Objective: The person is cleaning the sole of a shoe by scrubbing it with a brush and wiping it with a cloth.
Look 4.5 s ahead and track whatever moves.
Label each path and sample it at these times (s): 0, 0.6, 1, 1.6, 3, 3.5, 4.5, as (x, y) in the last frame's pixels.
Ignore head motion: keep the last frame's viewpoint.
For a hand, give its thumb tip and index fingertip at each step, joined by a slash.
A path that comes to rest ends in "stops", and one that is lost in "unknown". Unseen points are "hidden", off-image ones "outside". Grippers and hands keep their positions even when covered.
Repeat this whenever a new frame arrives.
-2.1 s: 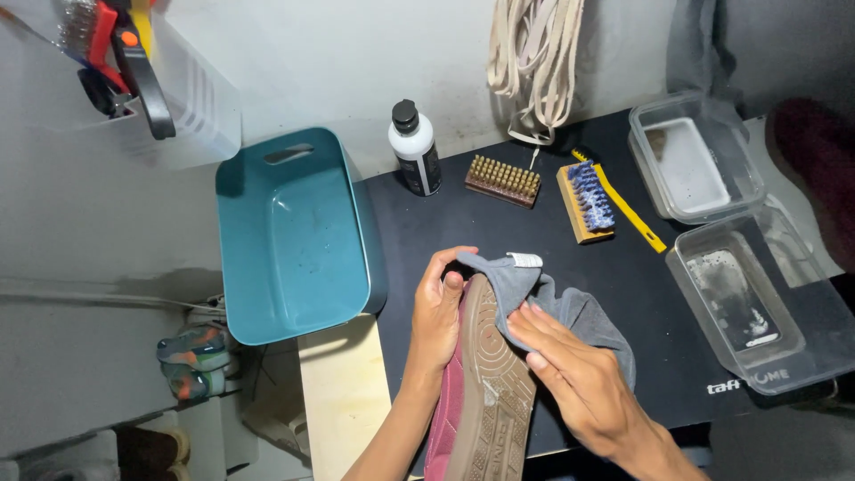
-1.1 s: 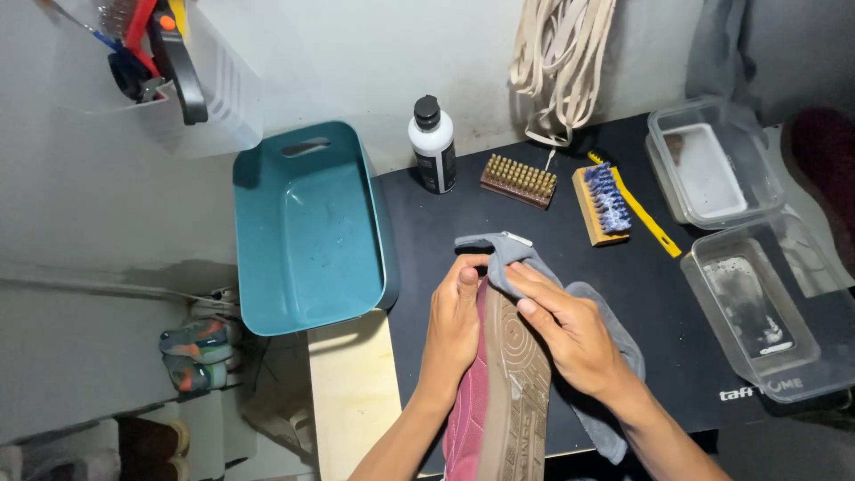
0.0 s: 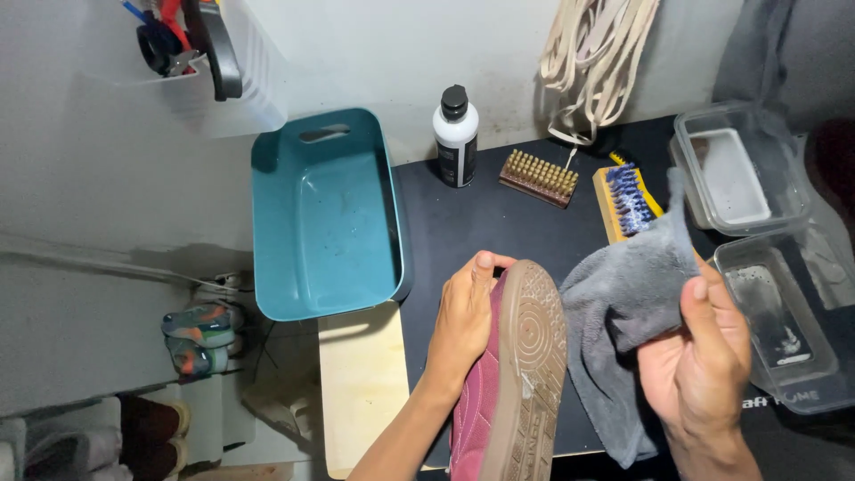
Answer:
maroon sneaker with brown sole: (513, 381) (506, 399) (506, 400) (505, 393) (511, 386) (505, 401) (507, 393)
gray microfiber cloth: (624, 301) (553, 297) (551, 301) (547, 305) (557, 310) (545, 301) (557, 297)
left hand: (481, 251)/(519, 274) (487, 254)/(494, 286) (486, 248)/(508, 273) (483, 251)/(500, 277) (490, 247)/(506, 281) (460, 246)/(513, 258) (492, 269)/(513, 269)
right hand: (695, 283)/(675, 246) (512, 334)/(491, 337) (523, 346)/(503, 359) (531, 342)/(529, 300) (533, 306)/(538, 272) (509, 345)/(506, 340) (527, 343)/(510, 317)

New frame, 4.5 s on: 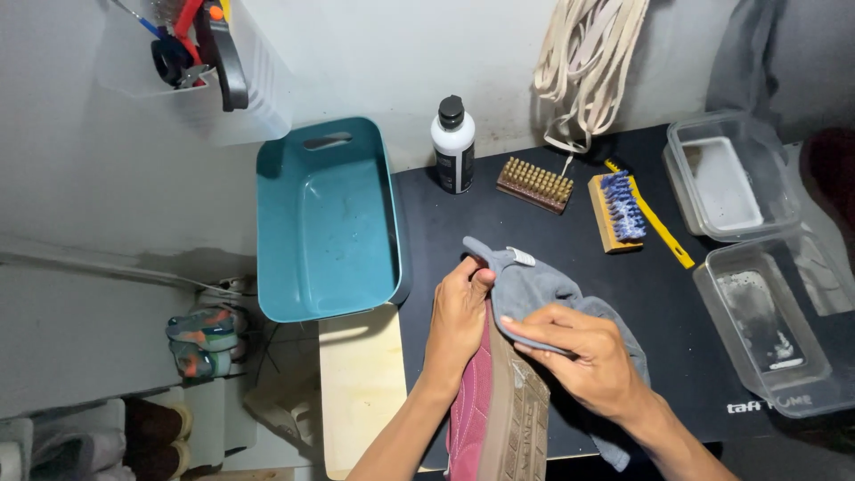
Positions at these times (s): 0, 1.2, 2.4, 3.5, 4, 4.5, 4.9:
maroon sneaker with brown sole: (501, 394) (489, 375) (491, 381) (500, 392) stops
gray microfiber cloth: (550, 301) (557, 293) (559, 287) (574, 309) (569, 324) (564, 315) (563, 306)
left hand: (487, 272)/(510, 274) (456, 275)/(502, 262) (449, 286)/(509, 269) (478, 266)/(510, 278) (491, 268)/(522, 278) (473, 262)/(518, 275) (473, 254)/(476, 297)
right hand: (521, 346)/(505, 319) (558, 352)/(541, 325) (563, 320)/(550, 282) (525, 331)/(499, 305) (581, 371)/(559, 350) (545, 363)/(527, 324) (520, 345)/(508, 299)

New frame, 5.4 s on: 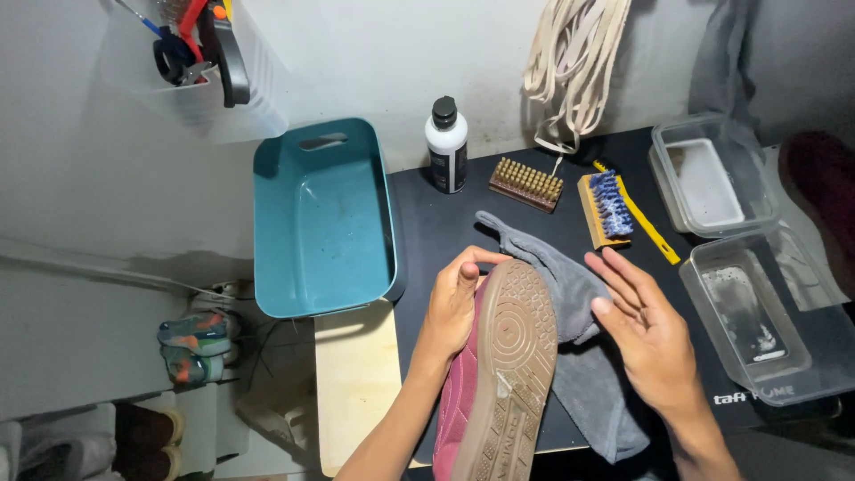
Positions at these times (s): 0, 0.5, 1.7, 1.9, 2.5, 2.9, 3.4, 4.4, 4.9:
maroon sneaker with brown sole: (500, 378) (491, 377) (483, 375) (482, 375) (485, 376) (485, 378) (487, 377) (482, 373) (482, 372)
gray microfiber cloth: (574, 314) (582, 336) (617, 320) (616, 329) (654, 337) (699, 363) (752, 393) (586, 364) (592, 347)
left hand: (470, 262)/(510, 267) (457, 270)/(502, 267) (437, 275)/(497, 264) (438, 275)/(496, 264) (438, 273)/(498, 267) (421, 272)/(495, 257) (424, 272)/(494, 259) (425, 272)/(488, 264) (426, 274)/(487, 263)
right hand: (595, 305)/(604, 254) (592, 326)/(588, 311) (666, 329)/(609, 282) (652, 330)/(620, 302) (734, 344)/(699, 319) unknown

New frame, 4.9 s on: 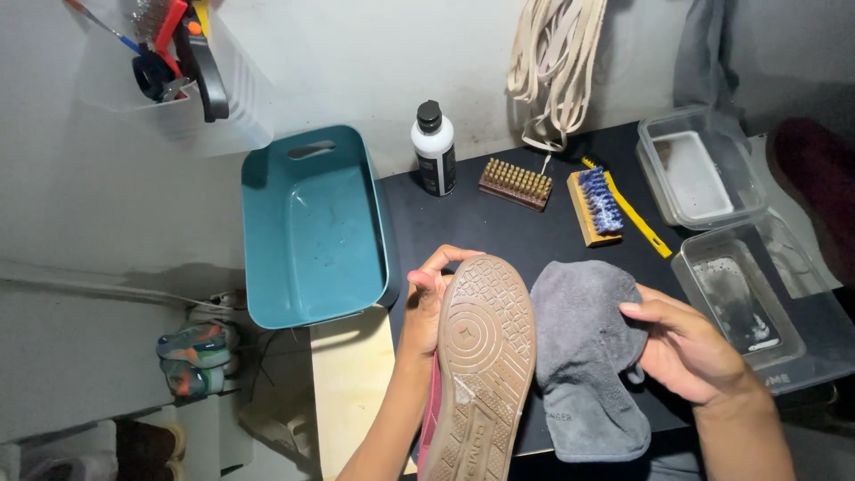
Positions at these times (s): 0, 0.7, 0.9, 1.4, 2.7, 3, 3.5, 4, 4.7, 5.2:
maroon sneaker with brown sole: (478, 374) (481, 370) (483, 369) (484, 370) (484, 371) (485, 371) (484, 371) (484, 379) (496, 374) (499, 372)
gray microfiber cloth: (589, 345) (621, 292) (607, 260) (601, 248) (596, 257) (602, 256) (600, 254) (569, 178) (490, 224) (490, 224)
left hand: (418, 279)/(481, 265) (423, 277)/(484, 265) (424, 280)/(483, 267) (416, 280)/(485, 265) (418, 280)/(486, 266) (419, 278)/(488, 265) (431, 280)/(492, 271) (414, 294)/(496, 270) (460, 270)/(503, 258) (495, 270)/(501, 257)
right hand: (628, 306)/(590, 288) (653, 304)/(648, 256) (625, 274)/(626, 221) (619, 257)/(626, 204) (630, 284)/(629, 221) (627, 275)/(623, 196) (634, 283)/(624, 215) (603, 227)/(606, 144) (555, 280)/(544, 252) (602, 271)/(645, 220)

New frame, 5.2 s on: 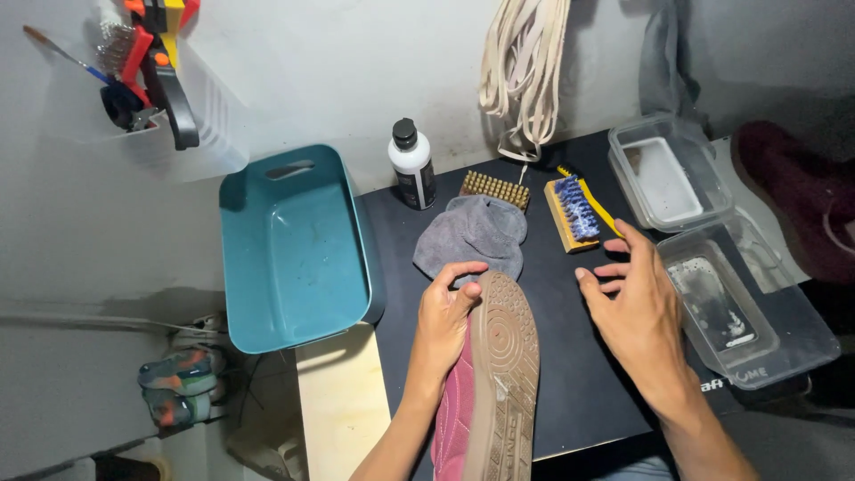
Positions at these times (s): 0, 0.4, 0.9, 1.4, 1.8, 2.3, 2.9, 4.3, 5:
maroon sneaker with brown sole: (489, 382) (491, 386) (488, 386) (533, 367) (541, 363) (537, 360) (519, 366) (511, 376) (505, 374)
wooden brush with blue bristles: (572, 212) (574, 210) (714, 288) (807, 292) (753, 295) (740, 290) (733, 296) (568, 323) (553, 326)
left hand: (480, 280)/(486, 266) (480, 289)/(491, 267) (451, 271)/(485, 266) (512, 244)/(525, 243) (506, 237)/(526, 256) (520, 251)/(518, 238) (534, 254)/(547, 253) (527, 252)/(540, 244) (523, 253)/(538, 245)
right hand: (584, 275)/(622, 224) (566, 243)/(609, 189) (771, 271)/(786, 226) (834, 273)/(802, 233) (747, 295)/(771, 243) (727, 298)/(751, 250) (725, 312)/(743, 258) (559, 332)/(567, 273) (539, 334)/(549, 288)

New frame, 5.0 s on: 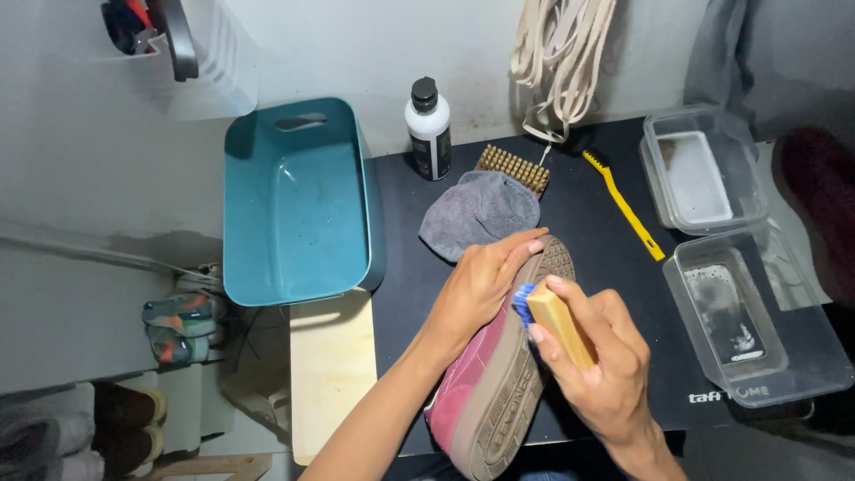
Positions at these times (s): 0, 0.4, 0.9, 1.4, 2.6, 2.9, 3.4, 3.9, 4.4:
wooden brush with blue bristles: (554, 322) (573, 328) (570, 360) (566, 382) (558, 346) (560, 315) (563, 354) (563, 372) (569, 293)
left hand: (534, 242)/(550, 235) (534, 244)/(548, 237) (533, 244)/(546, 235) (534, 242)/(546, 236) (522, 233)/(537, 230) (522, 234)/(538, 230) (520, 234)/(536, 232) (520, 232)/(536, 230) (515, 224)/(541, 232)
right hand: (538, 327)/(556, 282) (560, 332)/(582, 284) (554, 364)/(569, 318) (550, 387)/(566, 347) (542, 351)/(556, 308) (543, 313)/(563, 273) (547, 355)/(564, 314) (546, 375)/(560, 335) (554, 287)/(569, 245)

